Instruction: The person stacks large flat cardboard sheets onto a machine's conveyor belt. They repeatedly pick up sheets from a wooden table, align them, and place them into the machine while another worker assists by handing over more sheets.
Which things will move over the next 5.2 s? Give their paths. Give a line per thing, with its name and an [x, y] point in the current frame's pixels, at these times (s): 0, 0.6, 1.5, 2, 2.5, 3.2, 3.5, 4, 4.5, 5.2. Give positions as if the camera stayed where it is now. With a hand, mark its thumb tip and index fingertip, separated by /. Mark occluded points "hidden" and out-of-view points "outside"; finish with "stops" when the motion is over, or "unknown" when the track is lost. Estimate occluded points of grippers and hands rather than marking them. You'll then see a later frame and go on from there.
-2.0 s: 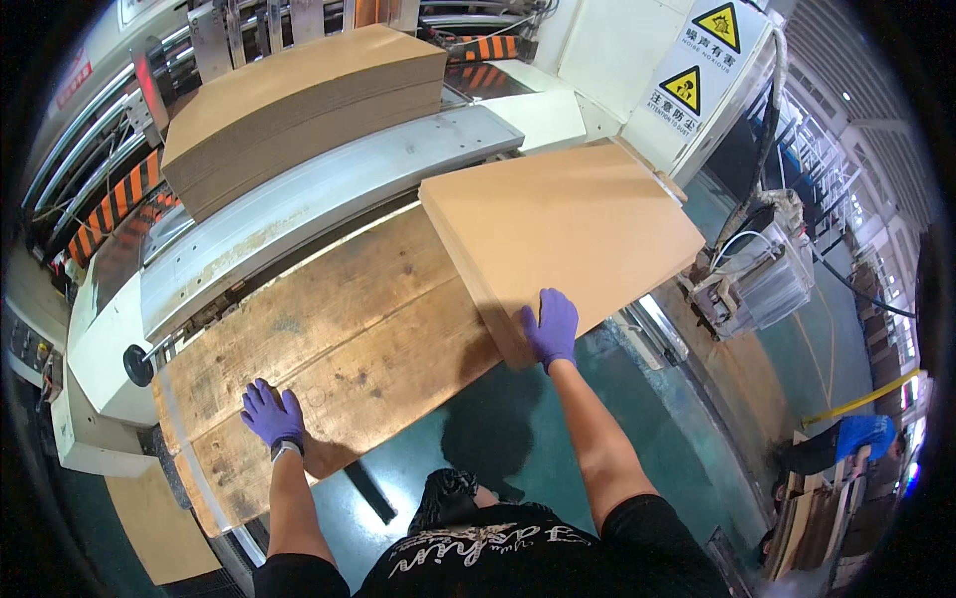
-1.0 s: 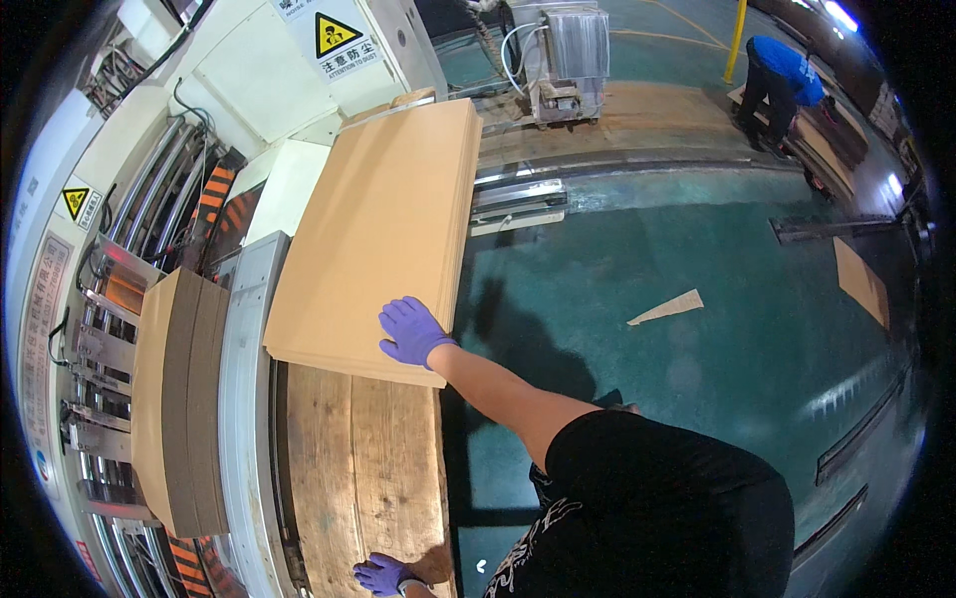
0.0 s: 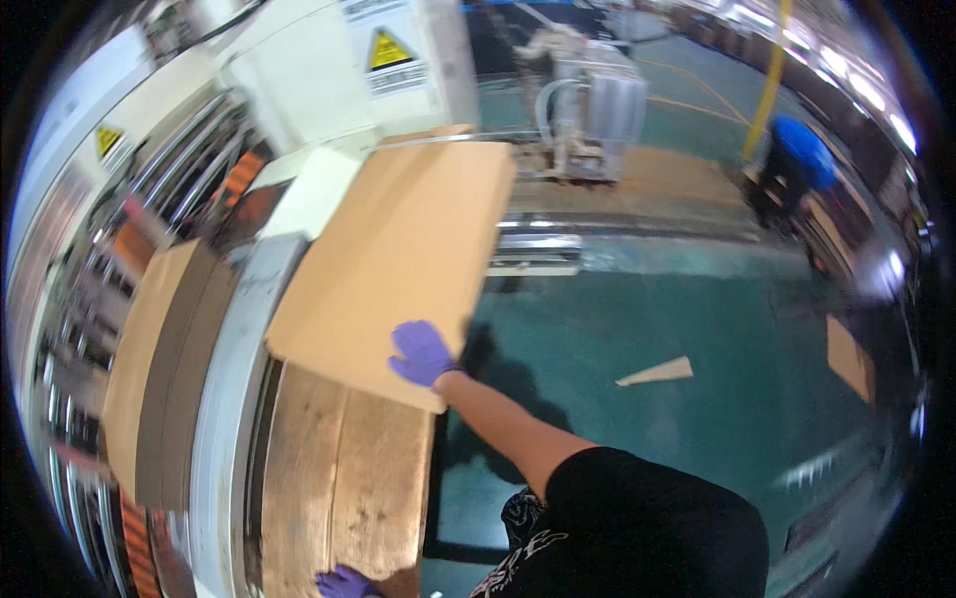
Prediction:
bundle of brown cardboard sheets: [396, 262] [396, 262] [396, 262] [396, 262] [396, 262] [397, 263] [431, 256] [436, 386] [424, 389] [368, 467]
right hand: [392, 358]/[397, 337] [405, 351]/[407, 329] [410, 350]/[411, 324] [409, 351]/[412, 327] [410, 345]/[414, 329] [460, 323]/[446, 333] [488, 340]/[480, 343] [506, 520]/[504, 515] [551, 335]/[531, 343] [528, 394]/[497, 402]

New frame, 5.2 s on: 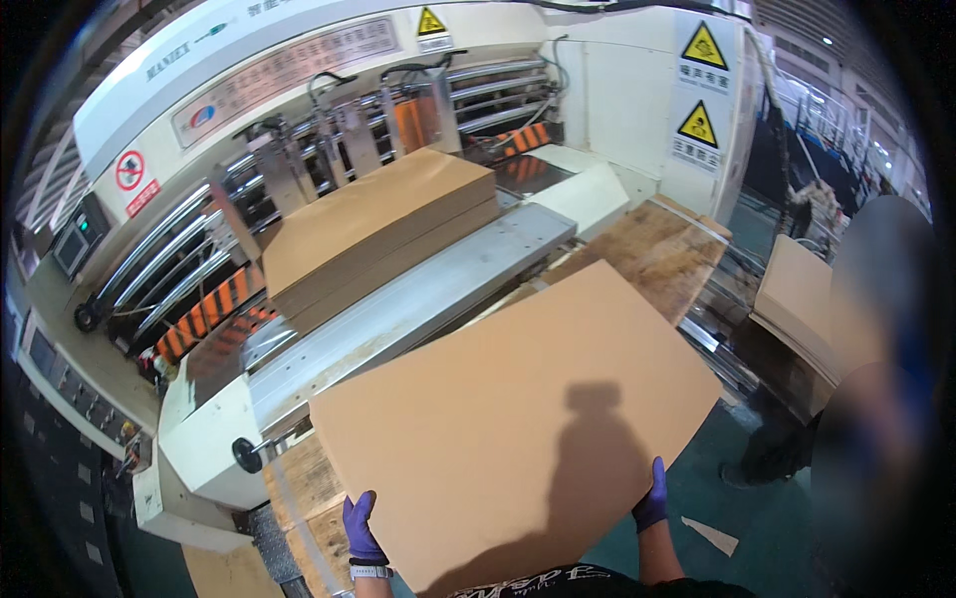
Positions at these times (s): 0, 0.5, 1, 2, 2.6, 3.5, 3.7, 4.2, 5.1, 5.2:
bundle of brown cardboard sheets: [515, 426] [415, 301] [349, 205] [347, 238] [335, 218] [353, 224] [359, 217] [377, 209] [366, 202] [366, 202]
left hand: [368, 496]/[368, 479] [271, 389]/[282, 372] [203, 186]/[205, 175] [311, 284]/[282, 269] [240, 248]/[240, 224] [293, 271]/[268, 257] [282, 266]/[263, 252] [300, 264]/[285, 255] [359, 507]/[344, 508] [330, 529]/[310, 530]
right hand: [661, 459]/[635, 449] [568, 299]/[545, 294] [464, 168]/[457, 168] [470, 183]/[469, 169] [465, 182]/[471, 162] [445, 191]/[448, 169] [436, 193]/[438, 171] [446, 177]/[452, 160] [528, 397]/[532, 377] [533, 399]/[537, 378]

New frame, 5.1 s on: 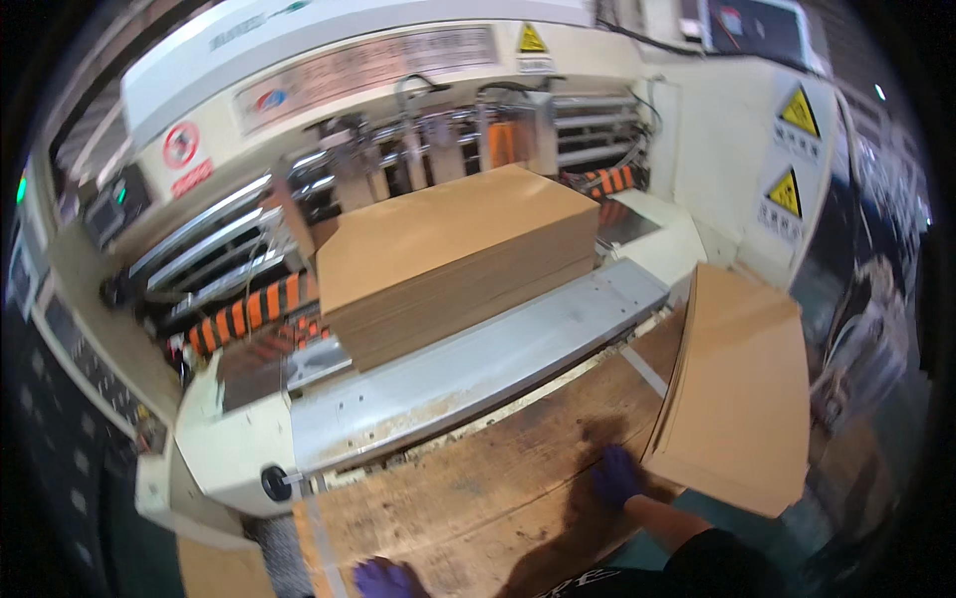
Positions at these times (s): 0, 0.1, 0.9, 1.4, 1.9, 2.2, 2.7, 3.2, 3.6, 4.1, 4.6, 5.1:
left hand: [400, 566]/[382, 563] [359, 575]/[336, 572] [349, 576]/[317, 580] stops
right hand: [598, 470]/[606, 451] [601, 472]/[609, 450] [616, 456]/[635, 438] [619, 458]/[636, 439] [612, 459]/[631, 439] stops

